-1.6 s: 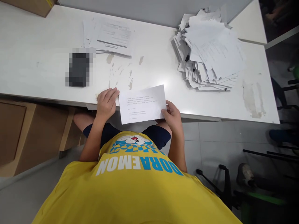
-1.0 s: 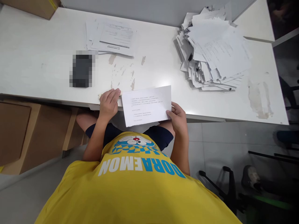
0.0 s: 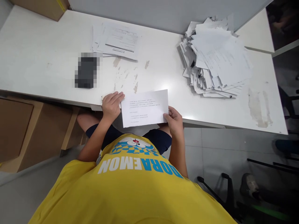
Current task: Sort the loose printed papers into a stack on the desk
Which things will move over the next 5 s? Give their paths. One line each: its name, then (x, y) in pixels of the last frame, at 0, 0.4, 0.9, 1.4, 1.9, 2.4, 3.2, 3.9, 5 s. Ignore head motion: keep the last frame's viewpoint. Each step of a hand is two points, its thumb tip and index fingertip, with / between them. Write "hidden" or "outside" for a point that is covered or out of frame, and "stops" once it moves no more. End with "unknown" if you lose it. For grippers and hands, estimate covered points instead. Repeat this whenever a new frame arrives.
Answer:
printed paper set with short paragraphs: (145, 108) (145, 108) (149, 104) (139, 78) (117, 36) (116, 39) stops
printed paper set with lines of text: hidden hidden hidden hidden hidden (205, 49) (198, 61) (203, 56) (202, 58)
left hand: (119, 100)/(125, 96) (120, 99)/(125, 96) (122, 102)/(124, 93) (122, 105)/(124, 96) (121, 106)/(124, 98) (120, 106)/(123, 97) stops
right hand: (164, 114)/(163, 106) (164, 114)/(163, 107) (169, 110)/(168, 104) (166, 86)/(166, 79) (137, 51)/(142, 41) (191, 68)/(207, 57) (204, 74)/(199, 71) (203, 79)/(202, 71) (211, 64)/(214, 65)

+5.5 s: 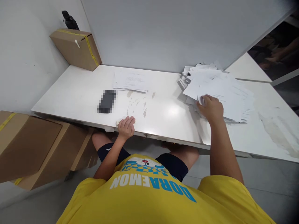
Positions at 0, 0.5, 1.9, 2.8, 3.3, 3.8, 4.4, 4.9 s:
printed paper set with lines of text: (201, 88) (205, 89) (165, 129) (167, 131) (181, 123) (176, 122) (173, 118) (157, 127)
left hand: (133, 126)/(135, 119) (133, 125)/(135, 118) (147, 134)/(156, 139) (158, 133)/(158, 126) (155, 122)/(156, 115) (151, 120)/(151, 115) (150, 119)/(146, 109) (126, 123)/(127, 115)
right hand: (198, 103)/(201, 98) (199, 102)/(207, 95) (167, 142)/(160, 136) (178, 134)/(185, 127) (190, 129)/(198, 122) (188, 126)/(191, 123) (185, 126)/(185, 124) (172, 129)/(171, 125)

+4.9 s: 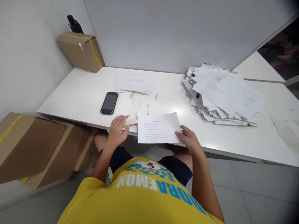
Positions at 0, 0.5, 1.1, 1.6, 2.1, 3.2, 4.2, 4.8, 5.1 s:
printed paper set with lines of text: (159, 129) (158, 132) (163, 131) (171, 71) (136, 80) stops
white printed sheet: hidden hidden hidden hidden hidden (217, 93) (222, 88) (184, 109) (188, 109)
left hand: (127, 125)/(128, 117) (132, 131)/(138, 119) (132, 129)/(139, 122) (135, 129)/(138, 121) (135, 130)/(137, 122) (135, 128)/(135, 120) (134, 126)/(135, 118) stops
right hand: (175, 131)/(174, 127) (174, 134)/(173, 130) (181, 132)/(181, 127) (176, 85)/(175, 84) (160, 81)/(167, 74) (206, 103)/(220, 95) (221, 96)/(222, 95) (185, 119)/(184, 116) (199, 114)/(198, 102)

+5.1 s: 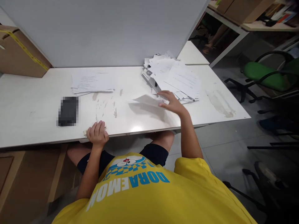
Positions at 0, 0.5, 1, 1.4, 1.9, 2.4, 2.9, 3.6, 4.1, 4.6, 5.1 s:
white printed sheet: (150, 101) (146, 113) (148, 113) (148, 113) (148, 113) (148, 113) hidden hidden hidden hidden hidden
white sheet with sparse text: (183, 80) (183, 80) (180, 78) (179, 79) (170, 85) (149, 114) (148, 122) (149, 122) (125, 115) (132, 114) (139, 110)
left hand: (105, 131)/(104, 123) (106, 131)/(103, 123) (107, 131)/(104, 123) (107, 131)/(103, 123) (107, 130)/(103, 123) (107, 131)/(104, 122) (132, 134)/(139, 129) (137, 146)/(136, 127) (112, 113)/(111, 109) (116, 116)/(115, 111) (120, 117)/(115, 107)
right hand: (157, 105)/(156, 94) (148, 123)/(144, 110) (176, 86)/(180, 81) (174, 88)/(179, 82) (172, 103)/(166, 100) (151, 128)/(148, 120) (162, 128)/(160, 125) (166, 119)/(165, 117) (159, 120)/(154, 107) (152, 120)/(151, 114) (157, 110)/(156, 104)

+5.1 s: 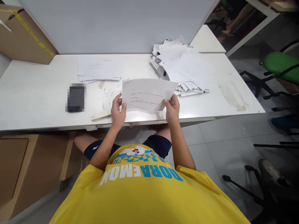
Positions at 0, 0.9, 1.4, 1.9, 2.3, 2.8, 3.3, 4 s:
white sheet with sparse text: (147, 96) (134, 112) (134, 113) (134, 116) (132, 116) stops
left hand: (127, 103)/(121, 94) (110, 113)/(111, 107) (108, 119)/(107, 111) (106, 118)/(107, 110) (106, 119)/(107, 110) (110, 118)/(106, 109) (113, 120)/(109, 111) (112, 118)/(111, 113)
right hand: (164, 98)/(164, 92) (151, 110)/(148, 102) (151, 111)/(148, 104) (151, 113)/(148, 106) (150, 113)/(147, 106) stops

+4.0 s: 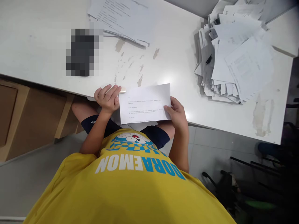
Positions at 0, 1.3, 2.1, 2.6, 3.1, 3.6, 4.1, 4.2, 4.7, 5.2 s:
white sheet with sparse text: (145, 104) (146, 104) (167, 63) (132, 25) stops
white sheet with printed table: hidden hidden hidden (234, 68) (232, 66) (189, 85) (169, 93) (168, 91) (166, 95) (166, 95)
white paper sheet: hidden hidden hidden hidden hidden hidden (250, 49) (250, 49) (236, 57) (218, 61)
left hand: (119, 95)/(119, 88) (121, 95)/(117, 86) (117, 100)/(114, 88) (115, 101)/(114, 90) (114, 101)/(113, 89) (113, 98)/(111, 85) (145, 105)/(154, 96) (147, 107)/(153, 96) (149, 109)/(153, 96) (149, 109)/(153, 96)
right hand: (164, 106)/(164, 97) (166, 106)/(165, 96) (193, 65)/(194, 52) (168, 33)/(173, 23) (214, 76)/(223, 68) (184, 97)/(180, 85) (207, 78)/(224, 65) (213, 72)/(234, 62) (205, 75)/(222, 68) (213, 76)/(214, 74)

